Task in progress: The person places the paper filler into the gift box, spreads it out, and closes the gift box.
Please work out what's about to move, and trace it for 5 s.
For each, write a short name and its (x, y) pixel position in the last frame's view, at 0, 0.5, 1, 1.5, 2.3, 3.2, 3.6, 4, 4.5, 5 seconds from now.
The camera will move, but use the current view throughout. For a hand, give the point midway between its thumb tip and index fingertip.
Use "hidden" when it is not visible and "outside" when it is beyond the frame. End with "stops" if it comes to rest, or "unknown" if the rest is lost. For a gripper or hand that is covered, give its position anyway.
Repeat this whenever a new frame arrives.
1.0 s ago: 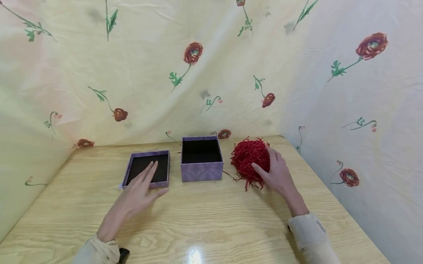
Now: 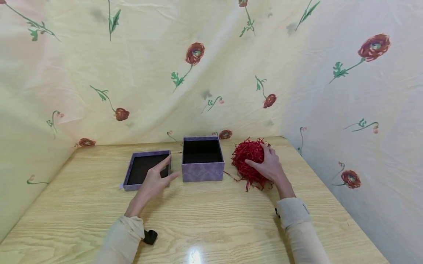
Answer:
red shredded paper filler: (250, 161) (250, 161) (250, 161) (250, 161) (249, 159) (250, 150) (245, 142) (235, 138) (219, 138) (209, 143)
left hand: (182, 163) (189, 160) (191, 159) stops

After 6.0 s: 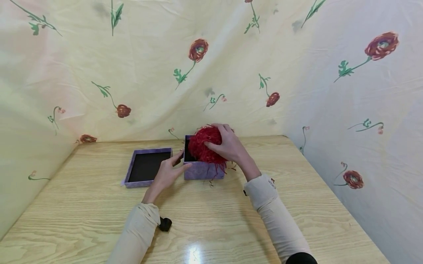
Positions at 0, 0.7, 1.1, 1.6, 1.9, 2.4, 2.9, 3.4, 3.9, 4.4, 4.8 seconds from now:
red shredded paper filler: (207, 144) (202, 147) stops
right hand: (215, 134) (213, 144) (208, 147) (205, 148) (205, 148) (205, 149) (205, 147) (211, 148) (212, 152) stops

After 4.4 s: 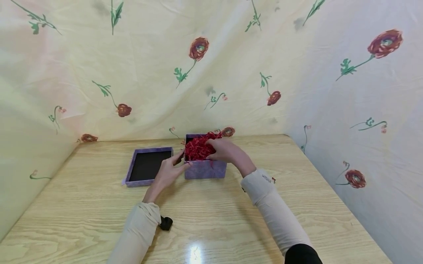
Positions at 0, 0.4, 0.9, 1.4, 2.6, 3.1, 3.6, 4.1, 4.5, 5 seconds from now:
right hand: (213, 152) (212, 154) (210, 151) (195, 148) (198, 152) (202, 142) (209, 144) (207, 150) (206, 150) (209, 146)

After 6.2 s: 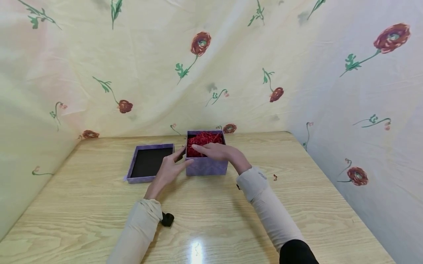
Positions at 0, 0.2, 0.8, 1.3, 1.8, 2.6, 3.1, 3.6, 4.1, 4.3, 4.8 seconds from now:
left hand: (196, 152) (196, 152) (196, 152) (196, 152) (196, 152) (194, 151) (169, 147) (148, 155) (139, 165) (139, 168) (142, 172)
right hand: (204, 149) (208, 147) (206, 147) (204, 138) (200, 144) (200, 139) (184, 149) (175, 158) (175, 163) (175, 167) (173, 169)

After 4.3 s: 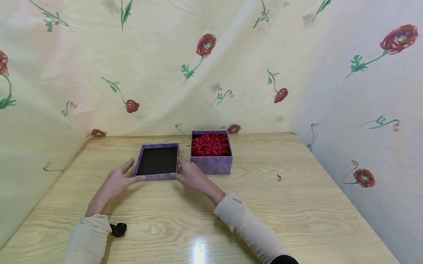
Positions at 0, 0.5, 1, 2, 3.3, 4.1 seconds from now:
purple gift box lid with ribbon bow: (157, 161) (157, 161) (158, 161) (156, 158) (161, 142) (185, 135)
left hand: (145, 167) (147, 170) (147, 169) (145, 165) (148, 150) (172, 142)
right hand: (180, 165) (178, 168) (179, 166) (178, 162) (185, 149) (211, 142)

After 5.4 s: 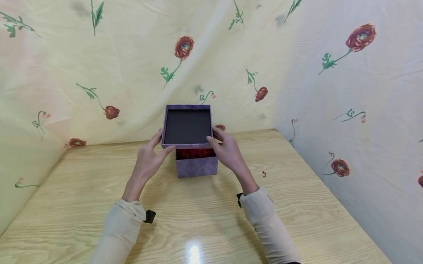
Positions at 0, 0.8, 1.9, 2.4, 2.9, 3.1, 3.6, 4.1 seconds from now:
purple gift box lid with ribbon bow: (188, 127) (186, 124) (192, 126) (192, 132) (194, 136) (194, 138) (195, 140) (196, 142)
left hand: (176, 137) (171, 121) (176, 128) (180, 135) unknown
right hand: (216, 132) (217, 131) (222, 126) (220, 134) (221, 141) (220, 142) (222, 145) (221, 145)

